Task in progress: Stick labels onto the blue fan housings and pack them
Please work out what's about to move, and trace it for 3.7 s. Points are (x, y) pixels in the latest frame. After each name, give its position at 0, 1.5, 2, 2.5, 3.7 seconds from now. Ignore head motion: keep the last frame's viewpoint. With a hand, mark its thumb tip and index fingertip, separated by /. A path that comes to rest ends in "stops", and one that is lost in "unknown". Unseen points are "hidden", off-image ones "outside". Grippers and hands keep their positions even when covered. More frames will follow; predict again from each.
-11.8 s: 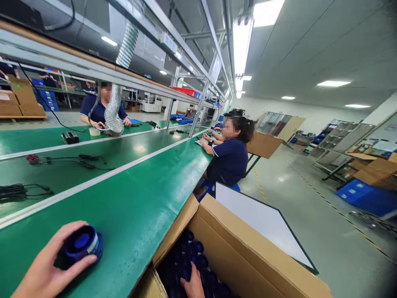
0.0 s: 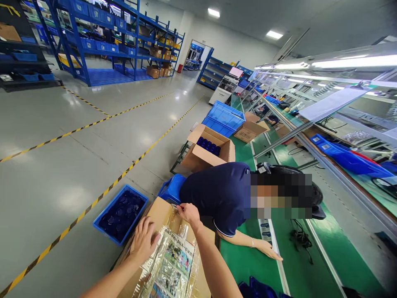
small red utility knife: (176, 207) (164, 238) outside outside outside
taped cardboard box of housings: (167, 261) (167, 261) (158, 290) (164, 292) (155, 296)
tape-covered printed paper sheet: (172, 267) (172, 267) (172, 267) (172, 267) (174, 278)
left hand: (156, 233)/(157, 225) (161, 222)/(156, 212) (166, 230)/(167, 203) (165, 222)/(164, 197) outside
right hand: (179, 205)/(181, 209) (162, 239)/(163, 244) outside outside outside

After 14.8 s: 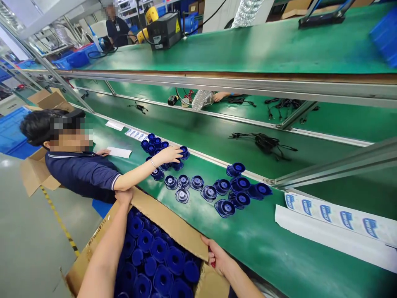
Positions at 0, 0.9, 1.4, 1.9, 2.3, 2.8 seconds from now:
taped cardboard box of housings: (152, 257) (142, 280) (153, 294) outside outside outside
left hand: (137, 183)/(134, 178) (92, 265)/(102, 243) unknown

